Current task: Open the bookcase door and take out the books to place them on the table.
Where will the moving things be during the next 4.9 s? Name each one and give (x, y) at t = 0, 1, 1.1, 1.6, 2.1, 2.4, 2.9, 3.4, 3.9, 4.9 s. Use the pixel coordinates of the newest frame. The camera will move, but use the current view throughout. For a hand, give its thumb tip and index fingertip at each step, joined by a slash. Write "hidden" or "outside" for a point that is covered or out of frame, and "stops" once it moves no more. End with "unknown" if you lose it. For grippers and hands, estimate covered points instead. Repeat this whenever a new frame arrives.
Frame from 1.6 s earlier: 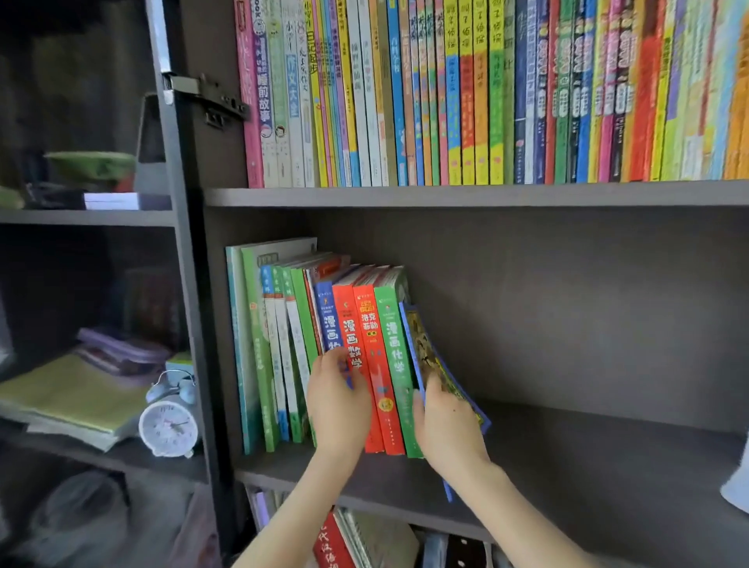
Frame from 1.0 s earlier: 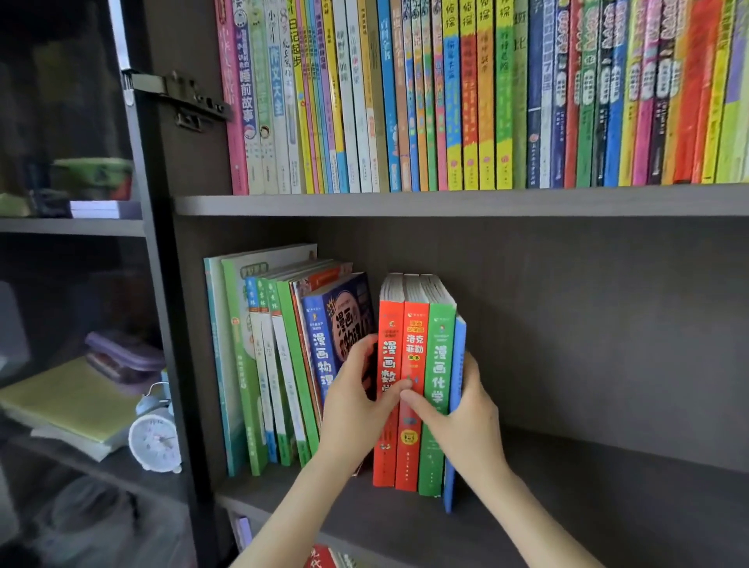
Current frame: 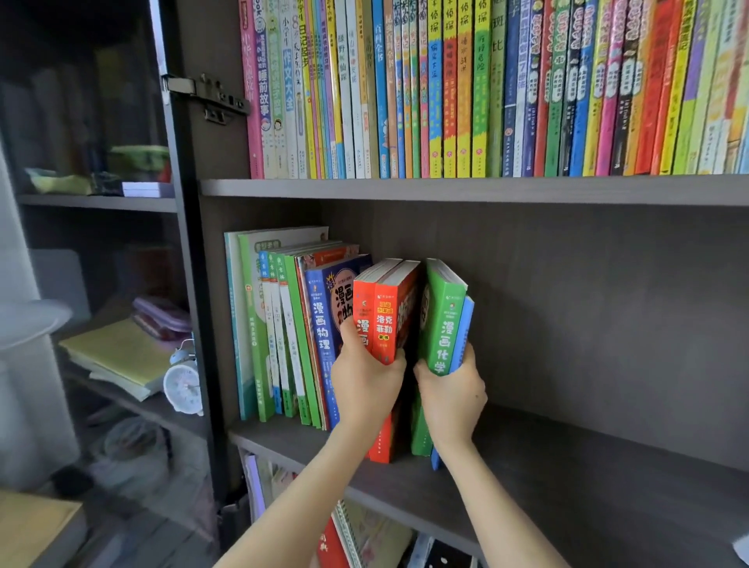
two red books: (383, 351) hidden hidden hidden hidden hidden outside outside outside hidden
thick green book and thin blue-yellow book: (442, 345) outside outside hidden outside outside outside outside outside outside
right hand: (420, 360)/(442, 341) outside unknown

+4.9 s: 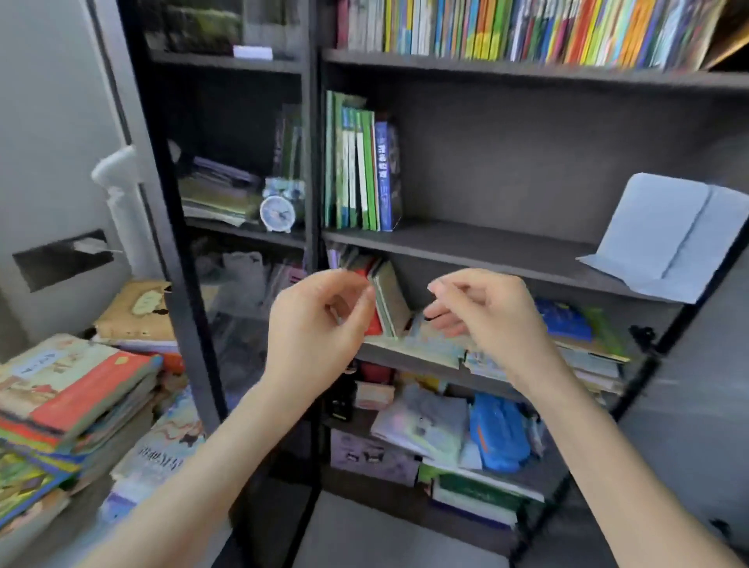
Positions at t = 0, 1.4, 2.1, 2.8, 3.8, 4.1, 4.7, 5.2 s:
green magazines with a girl on the cover: (360, 170) (365, 167) (386, 172) (408, 243) outside outside outside outside
thick blue book with thin green and red books: (383, 173) (395, 174) (423, 173) (469, 237) (31, 507) outside (1, 322) (36, 377)
left hand: (367, 287)/(372, 297) (371, 178)/(356, 170) (392, 171)/(377, 159) (419, 232)/(405, 206) outside outside outside outside
right hand: (438, 288)/(427, 297) (383, 184)/(402, 170) (410, 184)/(430, 183) (449, 252)/(478, 239) (1, 521)/(42, 471) outside/(17, 350) outside/(13, 286) outside

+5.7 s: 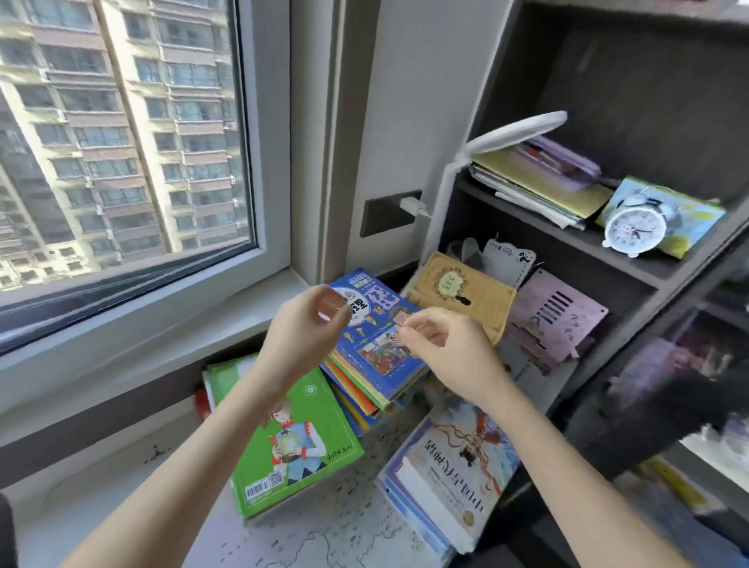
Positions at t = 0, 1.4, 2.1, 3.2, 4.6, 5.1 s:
left hand: (349, 304)/(347, 306) outside outside outside outside outside
right hand: (401, 329)/(401, 330) outside outside outside outside outside

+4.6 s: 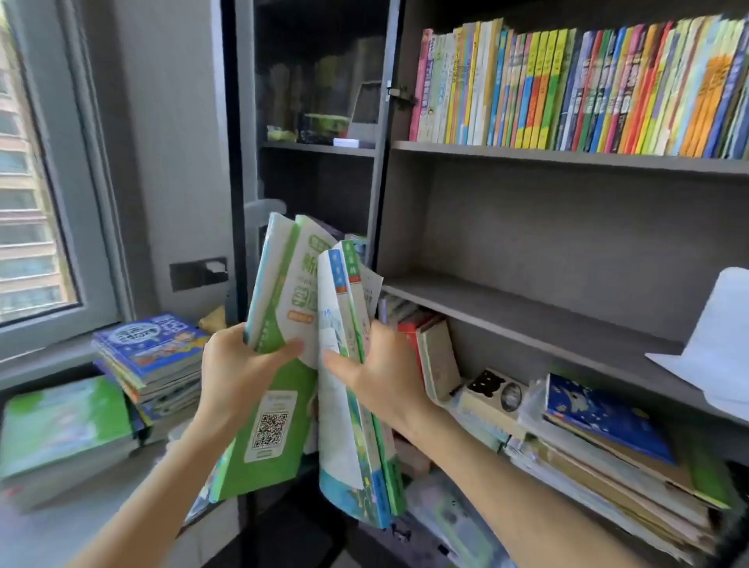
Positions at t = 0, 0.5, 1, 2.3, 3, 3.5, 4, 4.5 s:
green-white workbook and teal book: (275, 363) outside outside (153, 331) stops
two green-white magazines with children on the cover: (353, 386) (4, 442) (118, 330) (216, 300) (206, 304) stops
white metal bookend: hidden hidden hidden hidden hidden (745, 329) (745, 329) outside
left hand: (305, 344)/(290, 339) outside outside (138, 296)/(120, 310) (166, 225)/(188, 251) (470, 272)/(472, 305) (662, 304)/(659, 302) (741, 310)/(724, 300)
right hand: (325, 351)/(336, 352) outside/(28, 404) (112, 297)/(133, 298) (172, 305)/(180, 303) (204, 232)/(202, 239) (584, 330)/(566, 334) outside outside

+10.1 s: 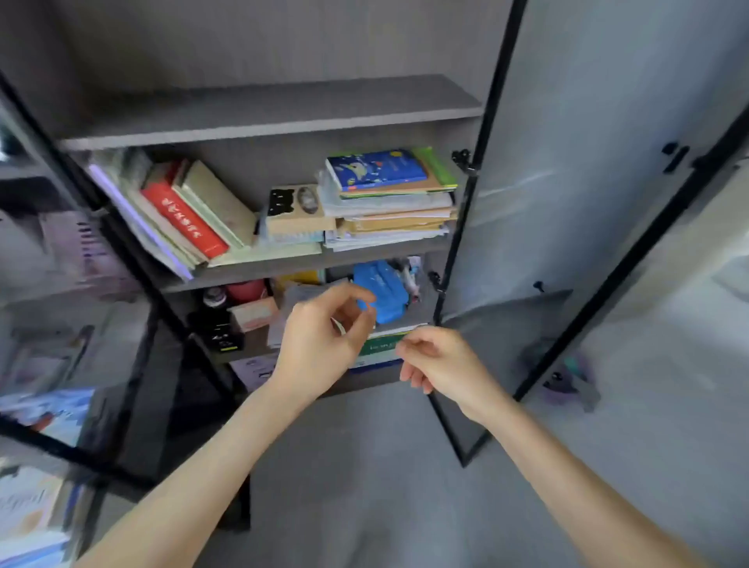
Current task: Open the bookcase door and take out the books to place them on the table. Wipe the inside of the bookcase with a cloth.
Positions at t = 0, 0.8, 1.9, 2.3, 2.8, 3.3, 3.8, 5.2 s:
gray cloth: (586, 394) (586, 394) (586, 394) (586, 394) (578, 386) (643, 324) (695, 239) outside
left hand: (371, 311)/(377, 306) (703, 353)/(712, 351) (608, 340)/(608, 345) (572, 367)/(573, 372) (573, 373)/(571, 375) (645, 313)/(646, 312) (703, 233)/(697, 231) (746, 407)/outside
right hand: (397, 348)/(398, 357) (736, 401)/(732, 404) (700, 352)/(697, 355) (632, 369)/(628, 372) (612, 372)/(610, 375) (650, 318)/(644, 321) (707, 232)/(704, 237) outside/(742, 317)

